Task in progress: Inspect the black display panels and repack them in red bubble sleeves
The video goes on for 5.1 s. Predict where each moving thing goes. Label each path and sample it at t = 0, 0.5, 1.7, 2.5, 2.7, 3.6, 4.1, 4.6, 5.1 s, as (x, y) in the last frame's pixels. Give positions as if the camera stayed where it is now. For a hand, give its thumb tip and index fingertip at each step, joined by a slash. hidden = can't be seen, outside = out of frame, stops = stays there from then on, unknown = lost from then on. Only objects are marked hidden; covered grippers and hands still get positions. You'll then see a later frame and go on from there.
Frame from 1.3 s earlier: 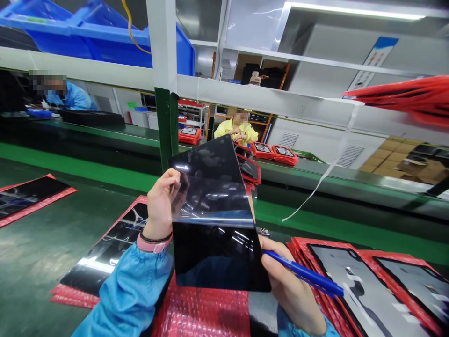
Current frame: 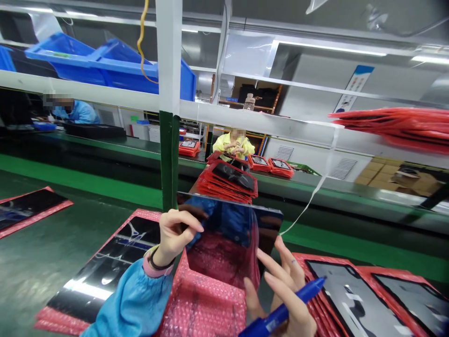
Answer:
black display panel with clear film: (228, 239) (253, 257) (250, 269) (257, 276) (253, 276) (236, 270) (241, 269) (240, 271) (233, 290)
blue pen: (284, 311) (331, 308) (313, 267) (311, 264) (311, 264) (323, 259) (314, 254) (308, 251) (280, 252)
left hand: (199, 224)/(202, 232) (220, 243)/(204, 215) (236, 276)/(220, 234) (244, 297)/(229, 241) (242, 288)/(232, 243) (210, 211)/(219, 194) (221, 222)/(221, 195) (224, 224)/(222, 194) (206, 213)/(206, 199)
right hand: (250, 282)/(265, 276) (296, 273)/(318, 291) (283, 245)/(297, 245) (285, 249)/(297, 243) (286, 250)/(298, 244) (291, 248)/(297, 235) (284, 244)/(291, 237) (275, 238)/(283, 232) (260, 241)/(267, 234)

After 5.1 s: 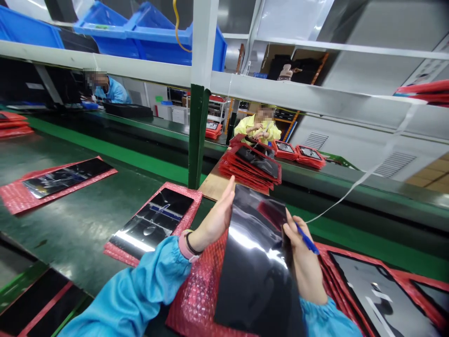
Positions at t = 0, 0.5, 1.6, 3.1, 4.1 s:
black display panel with clear film: (260, 260) (224, 275) (183, 242) (155, 222) (155, 222)
black display panel with clear film: hidden hidden (228, 272) (228, 272) (232, 262)
blue pen: (306, 239) (253, 251) (290, 242) (266, 290) (310, 288)
red bubble sleeve: (207, 286) (207, 286) (185, 249) (156, 226) (156, 226)
left hand: (233, 190)/(232, 178) (200, 247)/(200, 236) (181, 217)/(185, 206) (203, 248)/(204, 237) (224, 254)/(230, 228)
right hand: (285, 224)/(292, 220) (250, 237)/(251, 235) (285, 229)/(285, 225) (239, 277)/(251, 293) (287, 256)/(272, 260)

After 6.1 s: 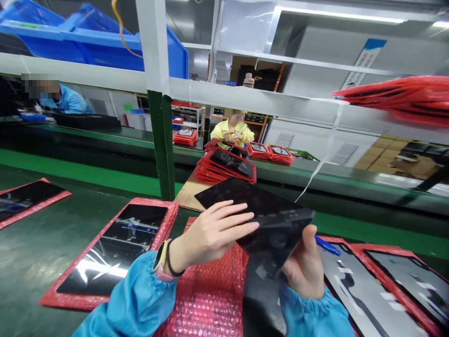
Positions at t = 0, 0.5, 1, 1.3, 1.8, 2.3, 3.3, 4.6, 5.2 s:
black display panel with clear film: (256, 220) (275, 217) (253, 219) (222, 190) (220, 190) (216, 208) (222, 247) (244, 236) (260, 251)
blue pen: (326, 245) (341, 273) (305, 267) (284, 263) (279, 273) (305, 285) (300, 290) (309, 294) (330, 257)
left hand: (235, 235)/(256, 231) (220, 204)/(220, 209) (195, 187)/(196, 186) (171, 185)/(172, 184) (164, 179)/(164, 179) unknown
right hand: (310, 223)/(284, 215) (329, 250)/(289, 214) unknown

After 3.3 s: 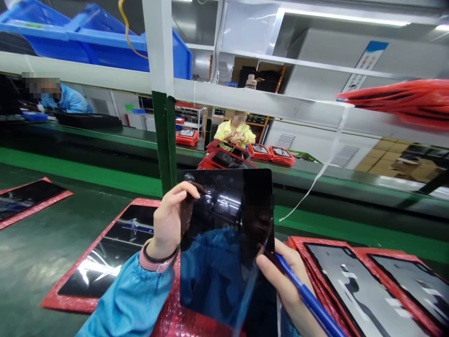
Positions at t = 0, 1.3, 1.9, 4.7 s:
black display panel with clear film: (227, 251) (249, 240) (265, 256) (260, 267)
blue pen: (309, 297) (318, 301) (338, 263) (331, 243)
left hand: (188, 192)/(196, 199) (210, 228)/(223, 238) (240, 255)/(214, 209) (227, 208)/(227, 188)
right hand: (256, 252)/(253, 258) (281, 255)/(282, 260) (305, 235)/(331, 236) (292, 224)/(300, 217)

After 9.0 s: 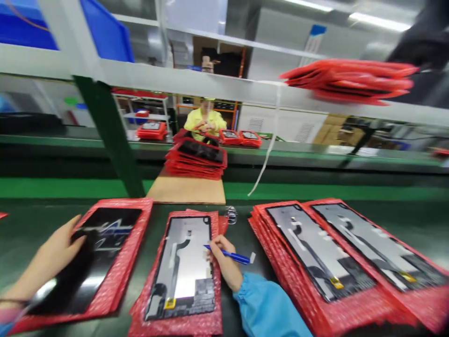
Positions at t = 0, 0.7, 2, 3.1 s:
black display panel with clear film: (91, 257) (68, 257) stops
black display panel with clear film: (184, 264) (184, 264) (196, 211) (192, 204)
blue pen: (228, 254) (219, 268) (266, 233) (254, 235)
red bubble sleeve: (95, 263) (67, 262) stops
left hand: (91, 225)/(93, 213) (160, 250)/(162, 239) (173, 192)/(173, 179) (169, 183)/(168, 166)
right hand: (209, 241)/(205, 246) (192, 269)/(203, 278) (228, 220)/(226, 196) (221, 218)/(221, 192)

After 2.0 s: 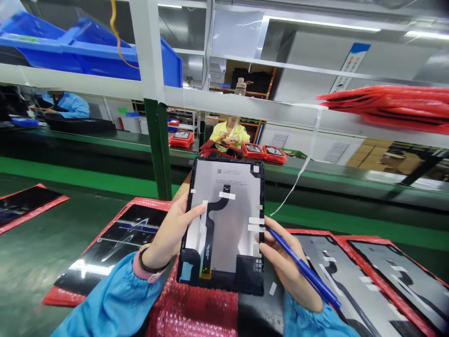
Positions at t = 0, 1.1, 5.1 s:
black display panel with clear film: (224, 225) (221, 217) (230, 196)
blue pen: (303, 267) (289, 266) (265, 241)
left hand: (209, 204)/(208, 190) (207, 195)/(205, 179) unknown
right hand: (260, 242)/(257, 216) (251, 238)/(252, 211) (238, 246)/(265, 189)

